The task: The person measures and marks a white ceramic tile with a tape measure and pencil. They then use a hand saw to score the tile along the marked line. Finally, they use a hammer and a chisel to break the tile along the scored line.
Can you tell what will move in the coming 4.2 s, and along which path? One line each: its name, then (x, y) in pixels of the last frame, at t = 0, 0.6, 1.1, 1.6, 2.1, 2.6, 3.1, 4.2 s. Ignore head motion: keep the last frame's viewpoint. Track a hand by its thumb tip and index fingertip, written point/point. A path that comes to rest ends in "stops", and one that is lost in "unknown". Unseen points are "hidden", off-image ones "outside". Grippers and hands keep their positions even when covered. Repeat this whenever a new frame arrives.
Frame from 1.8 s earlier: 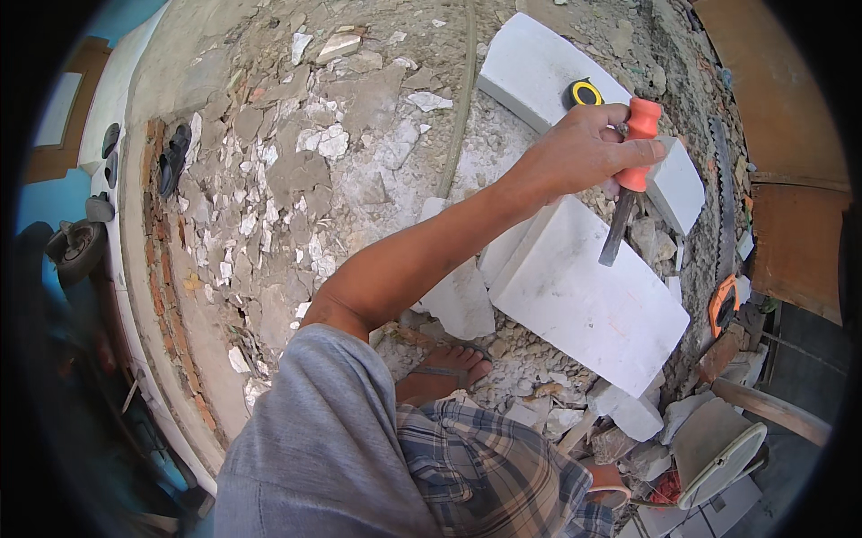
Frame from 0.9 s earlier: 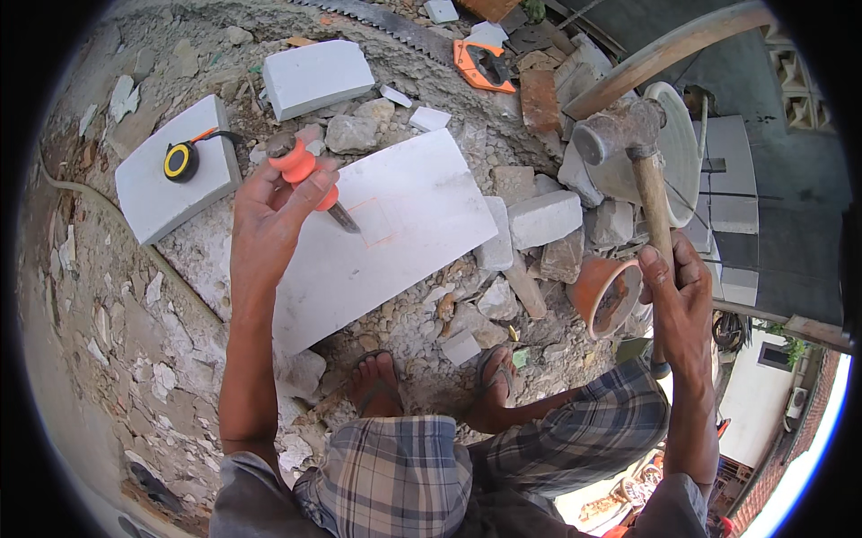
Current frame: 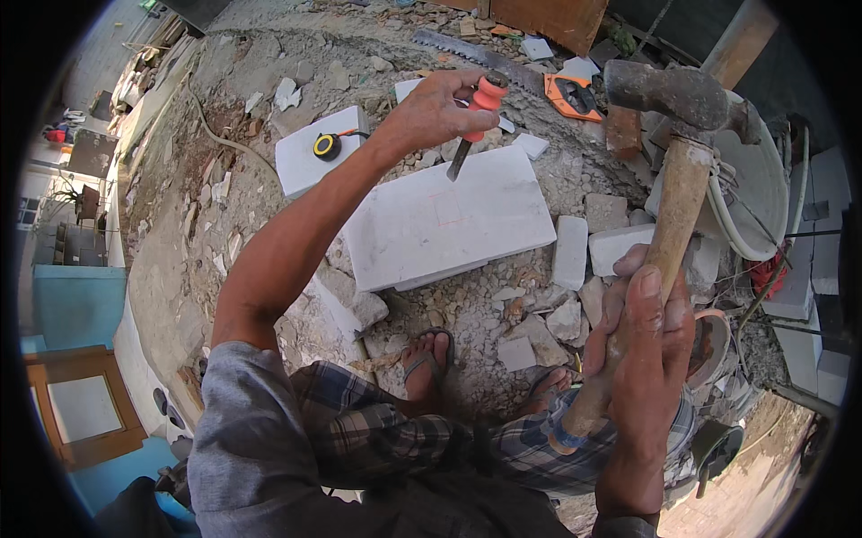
chisel with orange handle: (474, 126) (464, 175) (486, 178) (496, 180) (499, 186) (486, 180) (502, 180) (432, 148)
hammer with wooden handle: (672, 222) (595, 251) (603, 232) (594, 239) (583, 258) (591, 249) (618, 230) (591, 249)
left hand: (500, 118)/(500, 93) (478, 185)/(487, 157) (496, 200)/(502, 172) (506, 204)/(516, 177) (508, 203)/(518, 178) (503, 194)/(512, 166) (512, 194)/(521, 170) (456, 137)/(428, 121)
right hand: (646, 271)/(622, 275) (577, 281)/(570, 286) (570, 251)/(566, 269) (584, 242)/(575, 266) (575, 252)/(566, 278) (586, 256)/(575, 278) (594, 225)/(583, 248) (582, 257)/(570, 281)

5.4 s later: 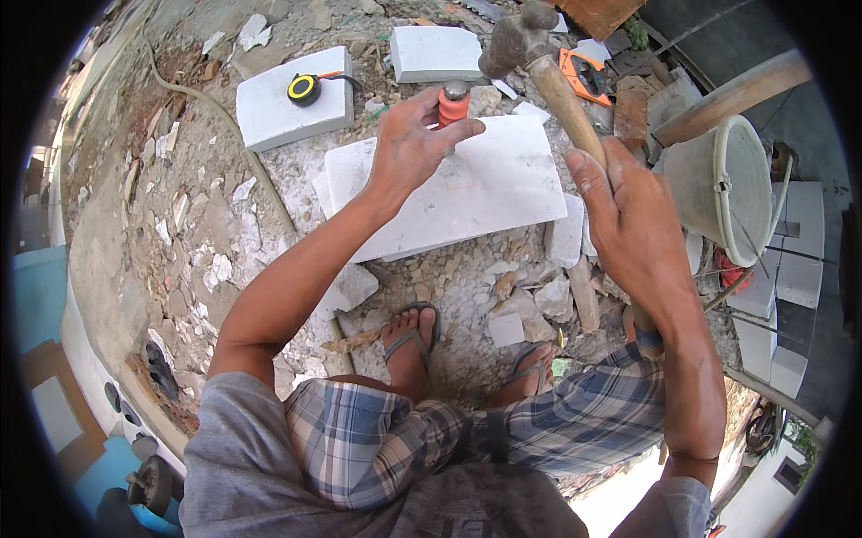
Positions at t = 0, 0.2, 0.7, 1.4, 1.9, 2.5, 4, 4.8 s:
chisel with orange handle: (451, 118) (452, 111) (447, 109) (461, 110) (465, 110) (467, 112) (476, 120) (441, 110)
hammer with wooden handle: (593, 155) (575, 157) (644, 180) (646, 201) (631, 189) (635, 171) (592, 169) (605, 173)
left hand: (480, 131)/(463, 109) (484, 124)/(468, 108) (467, 118)/(454, 88) (477, 122)/(466, 88) (481, 124)/(473, 90) (485, 126)/(474, 94) (490, 136)/(482, 101) (456, 121)/(445, 86)
right hand: (578, 155)/(585, 170) (568, 151)/(581, 161) (631, 198)/(625, 216) (640, 215)/(627, 233) (624, 203)/(612, 215) (627, 185)/(613, 203) (584, 167)/(590, 189) (599, 191)/(602, 223)

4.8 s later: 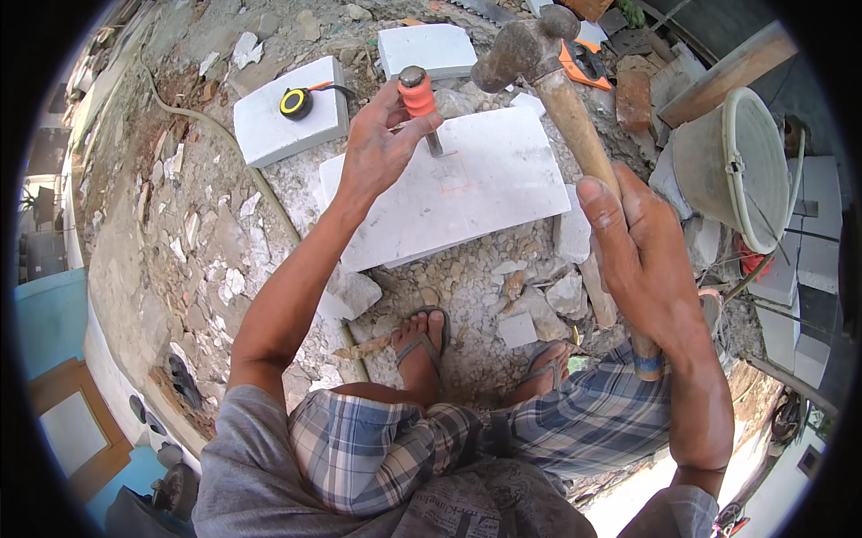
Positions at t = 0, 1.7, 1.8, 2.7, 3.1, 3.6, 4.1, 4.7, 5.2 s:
chisel with orange handle: (423, 110) (460, 123) (419, 91) (436, 111) (449, 117) (442, 134) (447, 129) (449, 135) (443, 137)
hammer with wooden handle: (594, 161) (633, 156) (635, 149) (602, 153) (565, 130) (629, 141) (627, 158) (568, 165) (619, 170)
left hand: (439, 120)/(425, 86) (475, 104)/(441, 102) (464, 88)/(425, 85) (479, 123)/(442, 101) (485, 137)/(448, 116) (457, 144)/(447, 114) (462, 147)/(455, 115) (462, 152)/(459, 119) (461, 154)/(453, 116)
right hand: (586, 183)/(597, 217) (629, 171)/(614, 194) (634, 169)/(618, 195) (598, 162)/(591, 190) (559, 122)/(567, 137) (625, 151)/(607, 189) (629, 169)/(613, 207) (572, 167)/(575, 183) (613, 192)/(603, 209)

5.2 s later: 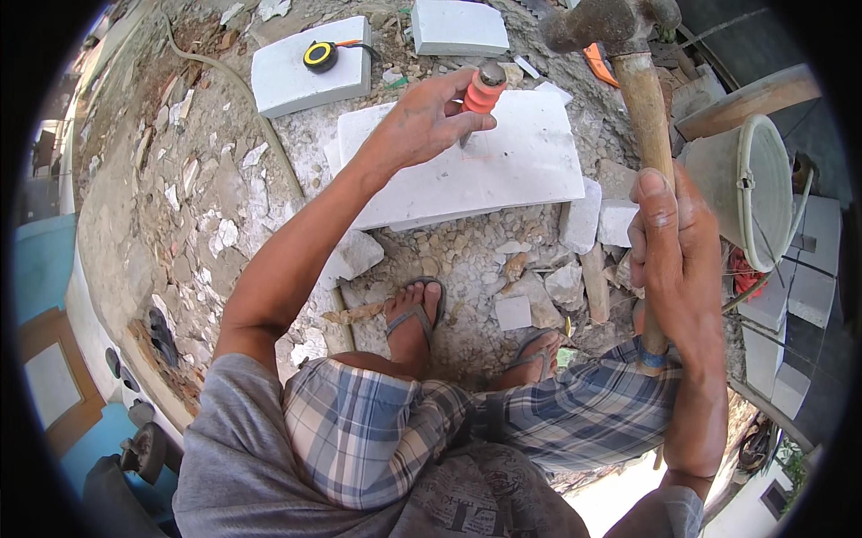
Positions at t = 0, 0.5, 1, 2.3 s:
chisel with orange handle: (477, 105) (476, 115) (481, 88) (473, 114)
hammer with wooden handle: (656, 156) (607, 161) (672, 161) (641, 171)
right hand: (651, 173)/(633, 192) (602, 174)/(608, 182) (663, 178)/(639, 195) (640, 189)/(630, 206)

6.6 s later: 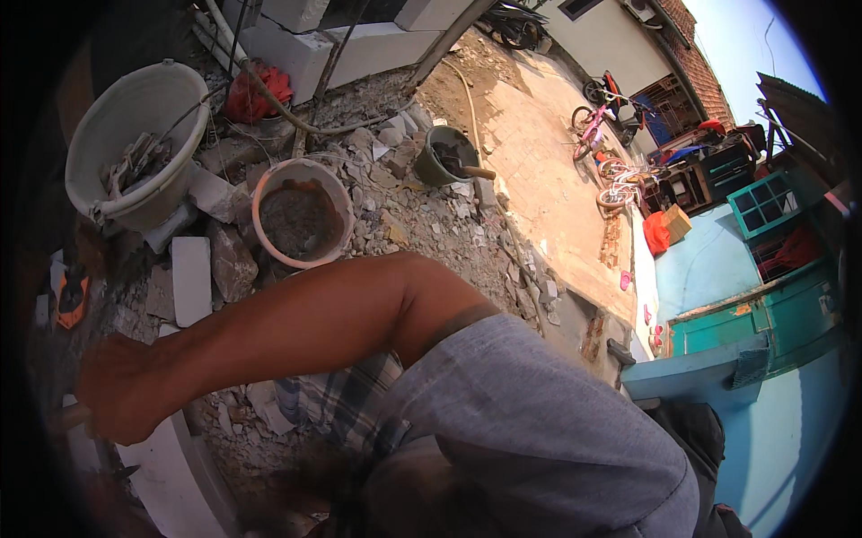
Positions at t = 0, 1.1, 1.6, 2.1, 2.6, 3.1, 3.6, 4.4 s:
hammer with wooden handle: (70, 417) (90, 391) (95, 408) (75, 406) (98, 418) (91, 407) (95, 411) (83, 398)
right hand: (109, 421)/(121, 399) (99, 417)/(116, 393) (102, 430)/(117, 405) (90, 437)/(96, 406) (103, 441)/(111, 406) (99, 432)/(115, 402) stops

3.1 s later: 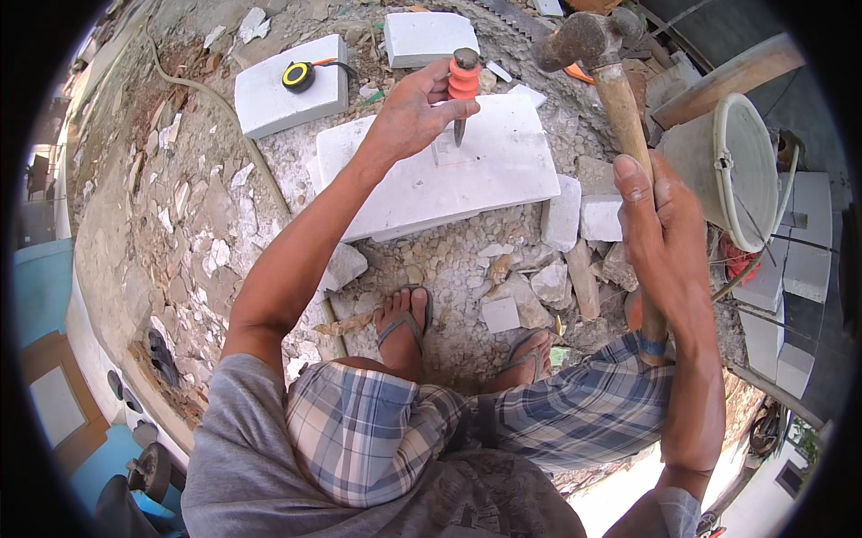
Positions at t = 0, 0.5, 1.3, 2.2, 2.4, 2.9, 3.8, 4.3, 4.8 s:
chisel with orange handle: (462, 95) (472, 101) (460, 94) (476, 115) (474, 119) (449, 93) (472, 118) (480, 120) (424, 87)
hammer with wooden handle: (633, 151) (630, 155) (650, 146) (741, 151) (594, 164) (655, 162) (646, 158) (670, 142) (675, 160)
left hand: (478, 109)/(473, 73) (488, 118)/(486, 82) (480, 112)/(473, 77) (496, 133)/(490, 96) (491, 136)/(485, 105) (471, 107)/(460, 79) (490, 137)/(484, 101) (493, 142)/(487, 105) (471, 81)/(451, 66)
right hand: (625, 162)/(620, 181) (622, 163)/(622, 184) (627, 165)/(622, 176) (699, 165)/(670, 169) (608, 174)/(614, 184) (630, 181)/(622, 188) (638, 174)/(623, 185) (631, 160)/(625, 165) (669, 166)/(641, 177)

